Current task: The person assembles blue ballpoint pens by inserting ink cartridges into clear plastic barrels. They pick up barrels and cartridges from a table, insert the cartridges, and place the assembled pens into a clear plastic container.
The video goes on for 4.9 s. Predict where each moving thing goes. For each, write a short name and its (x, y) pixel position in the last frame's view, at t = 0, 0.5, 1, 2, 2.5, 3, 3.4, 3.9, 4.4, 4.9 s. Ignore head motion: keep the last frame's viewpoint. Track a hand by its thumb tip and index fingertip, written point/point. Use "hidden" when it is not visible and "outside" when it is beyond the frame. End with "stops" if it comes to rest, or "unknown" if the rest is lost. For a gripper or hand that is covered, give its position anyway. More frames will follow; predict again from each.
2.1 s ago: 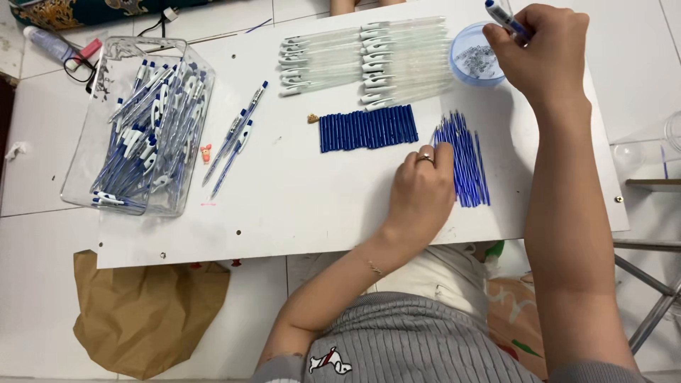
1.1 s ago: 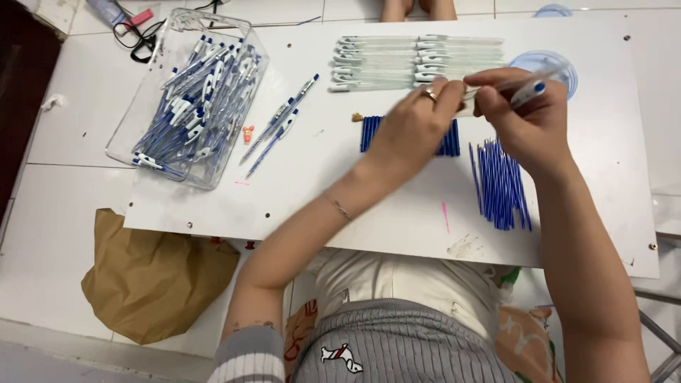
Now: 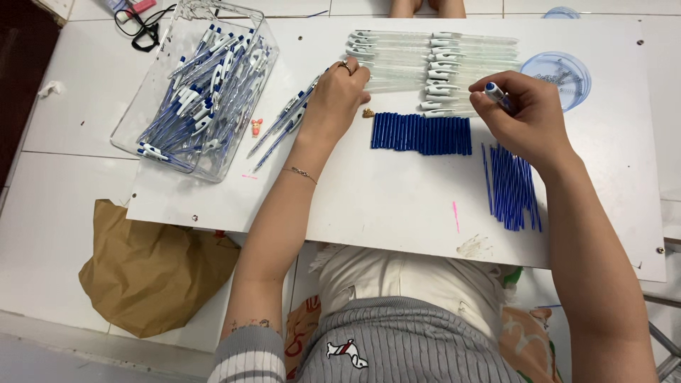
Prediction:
blue ballpoint pen: (500, 98) (496, 99) (498, 98) (511, 114) (473, 145) (538, 89) (541, 96) (522, 103) (489, 119) (475, 126)
clear pen with white clip: (277, 143) (277, 143) (270, 149) (415, 105) (419, 110) (430, 129) (431, 131) (424, 136) (419, 126) (417, 125)
blue pen plunger cap: hidden hidden hidden hidden hidden hidden (473, 103) (467, 108) (449, 118) (442, 122)
left hand: (360, 95)/(356, 89) (359, 90)/(358, 89) (305, 126)/(294, 103) (411, 85)/(429, 72) (419, 92)/(432, 79) (433, 112)/(452, 96) (435, 121)/(461, 104) (430, 120)/(458, 108) (427, 122)/(450, 112) (421, 123)/(442, 120)
right hand: (475, 94)/(472, 98) (475, 95)/(471, 97) (477, 94)/(473, 96) (474, 103)/(465, 100) (434, 128)/(433, 122) (491, 94)/(470, 92) (490, 87)/(480, 91) (485, 90)/(477, 101) (466, 97)/(462, 111) (450, 105)/(452, 121)

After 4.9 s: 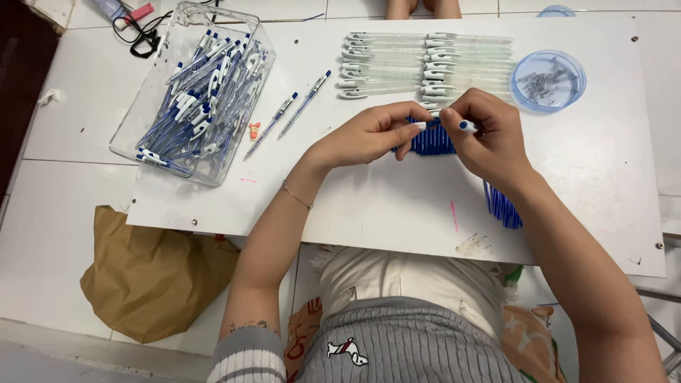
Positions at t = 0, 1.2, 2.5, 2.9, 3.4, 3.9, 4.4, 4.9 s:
blue ballpoint pen: (467, 127) (477, 113) (475, 112) (462, 125) (461, 124) (460, 125) (554, 94) (536, 138)
clear pen with white clip: (410, 127) (399, 131) (386, 141) (385, 142) (385, 141) (385, 141) (405, 124) (417, 120)
left hand: (413, 125)/(434, 121) (424, 134)/(428, 138) (421, 156)/(421, 143) (422, 156)/(420, 145) (422, 155)/(419, 145) (422, 156)/(422, 143) (415, 100)/(428, 90) (426, 122)/(433, 72)
right hand: (442, 106)/(444, 122) (442, 107)/(447, 90) (468, 126)/(477, 122) (450, 144)/(461, 123) (452, 138)/(459, 116) (453, 138)/(455, 112) (532, 85)/(483, 102) (495, 107)/(471, 124)

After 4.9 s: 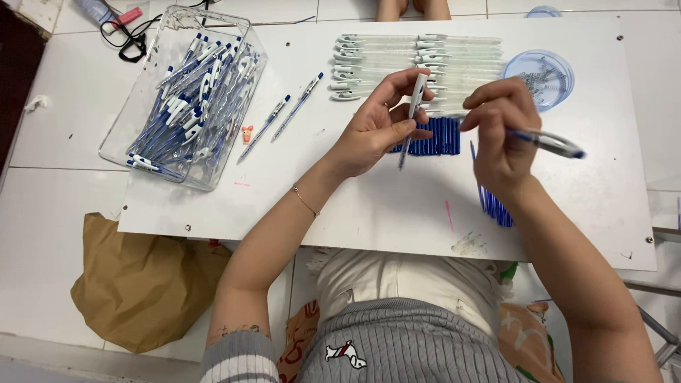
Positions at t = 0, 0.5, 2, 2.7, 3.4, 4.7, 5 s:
blue ballpoint pen: (527, 136) (466, 158) (588, 64) (576, 65) (542, 53) (489, 86) (485, 89)
clear pen with white clip: (411, 120) (415, 116) (571, 39) (534, 77) (505, 108) (372, 102) (373, 102)
blue ink cartridge: hidden hidden (382, 79) (483, 139) (480, 168) (472, 180) (472, 180)
left hand: (419, 122)/(425, 73) (417, 110)/(422, 96) (336, 89)/(340, 95) (459, 158)/(441, 170) (495, 188)/(462, 190) (344, 105)/(346, 100) (349, 101)/(351, 99)
right hand: (487, 106)/(463, 123) (434, 129)/(429, 121) (528, 53)/(531, 77) (566, 48)/(581, 92) (520, 63)/(532, 41) (468, 93)/(470, 96) (467, 94)/(466, 96)

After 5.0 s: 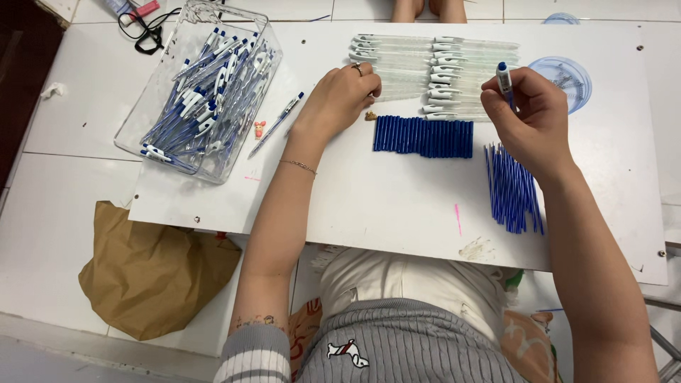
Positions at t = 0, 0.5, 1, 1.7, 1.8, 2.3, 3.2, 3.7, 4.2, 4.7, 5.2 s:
blue ballpoint pen: (507, 87) (510, 89) (548, 94) (542, 122) (543, 124) (540, 131) (583, 108) (675, 92) (548, 98) (481, 155) (455, 157)
clear pen with white clip: hidden hidden (307, 94) (452, 74) (464, 93) (464, 105) (473, 115) (439, 108) (419, 95) (426, 109) (405, 94)
blue pen plunger cap: hidden hidden hidden hidden hidden hidden hidden (571, 62) (478, 110) (445, 113) (434, 135)
left hand: (365, 97)/(368, 94) (353, 75)/(363, 69) (310, 102)/(306, 88) (438, 96)/(456, 76) (449, 114)/(468, 94) (452, 122)/(473, 106) (452, 132)/(474, 128) (447, 116)/(462, 107) (436, 101)/(442, 93) (445, 122)/(443, 129) (424, 92)/(413, 108)
right hand: (487, 92)/(486, 94) (490, 89)/(493, 95) (522, 75)/(493, 82) (491, 96)/(503, 96) (491, 98)/(504, 100) (482, 104)/(497, 106) (526, 69)/(519, 90) (624, 41)/(601, 51) (484, 84)/(481, 93) (436, 144)/(447, 99) (443, 165)/(436, 117)

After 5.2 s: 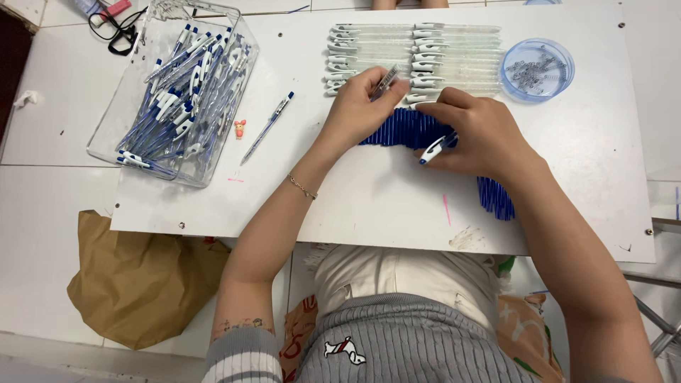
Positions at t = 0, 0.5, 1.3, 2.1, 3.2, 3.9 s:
blue ballpoint pen: (439, 147) (438, 144) (533, 129) (660, 95) (570, 38) (503, 93)
clear pen with white clip: (383, 85) (383, 89) (489, 81) (579, 99) (527, 74) (371, 93)
blue ink cartridge: hidden hidden (456, 86) (474, 86) (474, 162) (472, 171)
left hand: (404, 83)/(394, 100) (395, 77)/(402, 92) (419, 92)/(433, 100) (426, 107)/(435, 120) (504, 194)/(473, 179) (358, 95)/(361, 85)
right hand: (428, 156)/(418, 107) (432, 158)/(419, 103) (505, 73)/(490, 72) (647, 37)/(616, 47) (529, 41)/(509, 61) (460, 82)/(471, 62)

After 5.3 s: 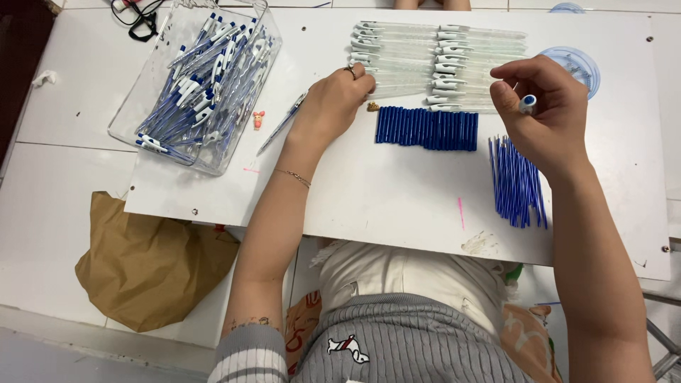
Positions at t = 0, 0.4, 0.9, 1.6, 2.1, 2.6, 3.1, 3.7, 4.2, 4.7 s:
blue ballpoint pen: (528, 104) (523, 104) (578, 110) (542, 129) (539, 132) (610, 96) (604, 95) (552, 112) (471, 125) (460, 107)
clear pen with white clip: (282, 123) (282, 123) (301, 76) (477, 81) (479, 82) (492, 100) (476, 116) (427, 137) (387, 110) (383, 121)
blue pen plunger cap: hidden hidden hidden hidden hidden hidden hidden (474, 110) (455, 115) (444, 127)
left hand: (347, 92)/(356, 93) (328, 86)/(356, 67) (300, 115)/(303, 95) (478, 105)/(479, 67) (474, 113)/(477, 79) (470, 131)/(489, 99) (454, 143)/(498, 93) (410, 158)/(462, 108) (406, 110)/(440, 87) (411, 111)/(436, 101)
right hand: (495, 82)/(495, 78) (492, 83)/(492, 79) (552, 68)/(503, 88) (499, 93)/(508, 96) (495, 90)/(502, 98) (533, 59)/(519, 63) (516, 71)/(520, 85) (480, 104)/(478, 107) (453, 111)/(460, 100) (445, 109)/(454, 105)

